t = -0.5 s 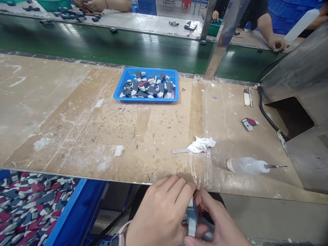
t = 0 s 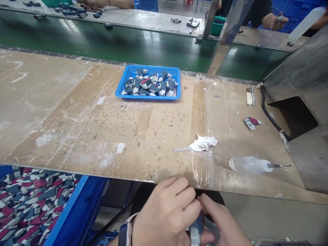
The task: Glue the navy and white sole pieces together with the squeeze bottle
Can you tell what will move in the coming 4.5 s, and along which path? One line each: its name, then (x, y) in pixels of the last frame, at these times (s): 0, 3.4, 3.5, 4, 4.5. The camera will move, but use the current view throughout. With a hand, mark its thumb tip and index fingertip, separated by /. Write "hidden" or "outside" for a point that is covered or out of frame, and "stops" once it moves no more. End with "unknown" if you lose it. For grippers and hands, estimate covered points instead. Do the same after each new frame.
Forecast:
navy and white sole piece: (196, 229) (214, 200) (212, 201) (209, 203) (208, 214)
right hand: (195, 243)/(198, 222) (217, 186)/(204, 200) (213, 186)/(198, 201) (211, 190)/(207, 222) (206, 193)/(198, 213)

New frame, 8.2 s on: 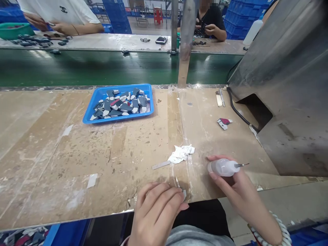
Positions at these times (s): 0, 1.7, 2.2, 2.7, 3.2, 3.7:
navy and white sole piece: (183, 195) hidden hidden (175, 196) (172, 198) outside
translucent squeeze glue bottle: (223, 167) hidden hidden (245, 172) (230, 160) (229, 168)

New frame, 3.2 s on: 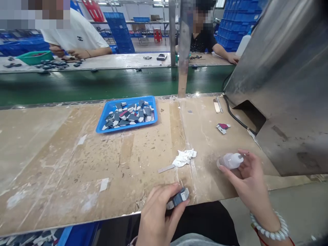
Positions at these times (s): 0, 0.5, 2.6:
navy and white sole piece: (178, 198) (206, 234) (204, 235)
left hand: (181, 200)/(179, 187) (200, 234)/(201, 220) (203, 228)/(209, 221)
right hand: (221, 168)/(236, 153) (211, 215)/(184, 219) (203, 229)/(189, 202)

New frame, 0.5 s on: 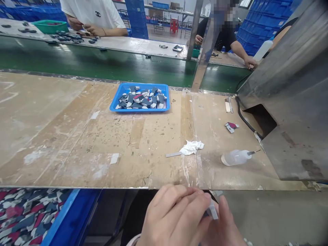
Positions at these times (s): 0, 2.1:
right hand: (217, 194)/(190, 196) (206, 206)/(192, 185)

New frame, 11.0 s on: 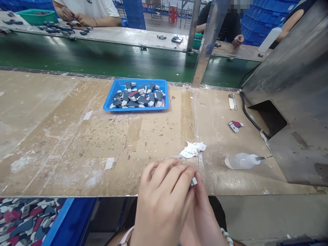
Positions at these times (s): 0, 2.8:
maroon, navy and white sole piece: (235, 126) (235, 113)
left hand: (190, 177)/(196, 172) (232, 121)/(226, 116)

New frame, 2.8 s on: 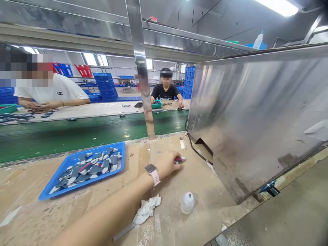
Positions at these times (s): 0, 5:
maroon, navy and white sole piece: (179, 160) outside
left hand: (184, 164)/(180, 160) outside

